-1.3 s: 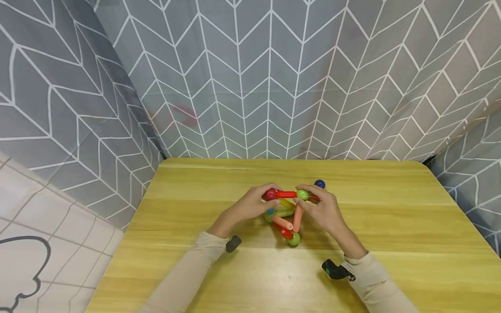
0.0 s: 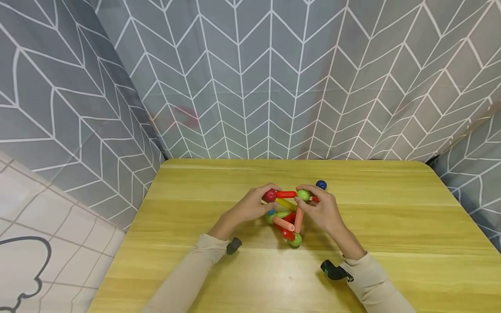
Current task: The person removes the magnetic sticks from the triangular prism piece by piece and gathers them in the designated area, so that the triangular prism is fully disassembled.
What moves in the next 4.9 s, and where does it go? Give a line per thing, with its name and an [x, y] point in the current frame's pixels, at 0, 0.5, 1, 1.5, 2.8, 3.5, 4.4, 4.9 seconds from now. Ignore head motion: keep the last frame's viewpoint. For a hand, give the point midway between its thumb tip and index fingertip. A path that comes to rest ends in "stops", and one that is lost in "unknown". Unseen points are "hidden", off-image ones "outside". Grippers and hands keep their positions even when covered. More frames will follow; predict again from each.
green magnetic ball: [303, 195] [306, 195] [307, 194] [309, 192] [336, 186] [335, 190] [334, 187] [319, 292]
right hand: [295, 195] [296, 195] [299, 192] [300, 190] [332, 184] [334, 189] [335, 186] [324, 181]

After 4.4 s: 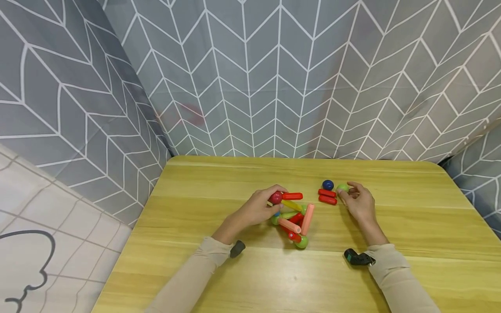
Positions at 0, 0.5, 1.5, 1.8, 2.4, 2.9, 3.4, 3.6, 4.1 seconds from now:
green magnetic ball: [342, 189] [324, 297] [324, 297] [324, 297] [324, 297] [324, 297] [324, 297] [324, 297] hidden
red magnetic stick: [296, 218] [296, 218] [296, 218] [296, 218] [295, 219] [294, 218] [311, 200] [332, 192] [341, 202]
right hand: [343, 186] [331, 181] [300, 207] [297, 214] [298, 222] [298, 222] [314, 205] [334, 195] [343, 206]

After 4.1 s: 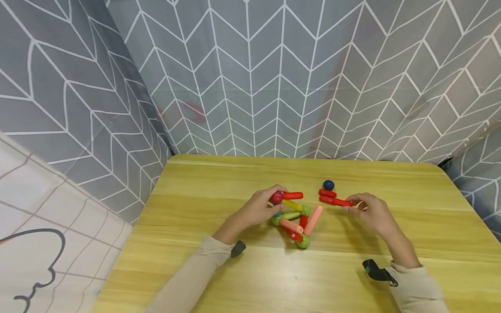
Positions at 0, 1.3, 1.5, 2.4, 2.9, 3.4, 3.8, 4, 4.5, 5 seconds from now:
red magnetic stick: [342, 203] [330, 206] [328, 205] [328, 204] [332, 206] stops
right hand: [344, 206] [332, 210] [332, 208] [334, 204] [325, 195] [296, 195] [285, 200] stops

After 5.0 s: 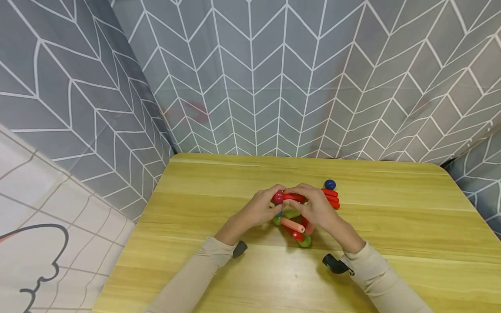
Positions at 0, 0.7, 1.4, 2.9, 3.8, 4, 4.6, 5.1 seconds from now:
red magnetic stick: [294, 197] [294, 198] [312, 191] [333, 210] stops
left hand: [286, 202] [286, 202] [286, 201] [286, 202] [286, 200] [286, 201] [281, 220] [280, 216]
right hand: [283, 200] [283, 201] [302, 192] [327, 210] [331, 210] [332, 209] [340, 200] [332, 196]

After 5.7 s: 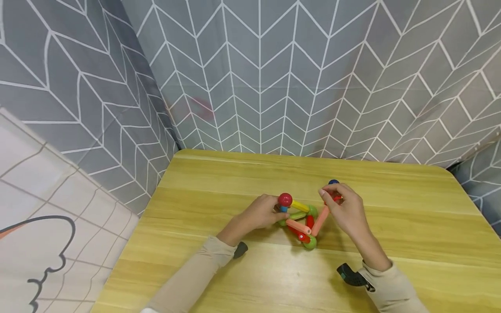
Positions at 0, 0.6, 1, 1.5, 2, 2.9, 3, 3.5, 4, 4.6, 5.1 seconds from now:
dark red magnetic ball: [285, 200] [285, 200] [285, 199] [285, 199] [285, 199] [285, 194] [286, 192] [294, 187] [318, 181] [347, 184] [351, 189]
right hand: [319, 192] [289, 197] [278, 203] [281, 204] [281, 205] [280, 198] [279, 196] [288, 190] [313, 182] [344, 183] [346, 189]

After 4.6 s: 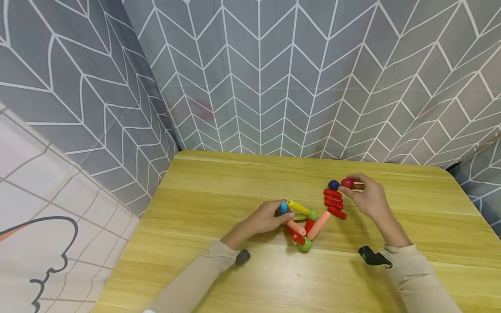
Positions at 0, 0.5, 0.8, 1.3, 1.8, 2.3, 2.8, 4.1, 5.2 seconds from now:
dark red magnetic ball: [347, 184] [351, 190] [349, 189] [346, 188] [346, 186] hidden hidden [347, 197] [347, 197]
long pink magnetic stick: [319, 225] [319, 225] [319, 225] [319, 225] [319, 225] [319, 225] [319, 225] [312, 224] [322, 236]
right hand: [344, 183] [346, 190] [344, 189] [342, 187] [341, 184] [344, 182] [340, 179] [310, 218] [312, 237]

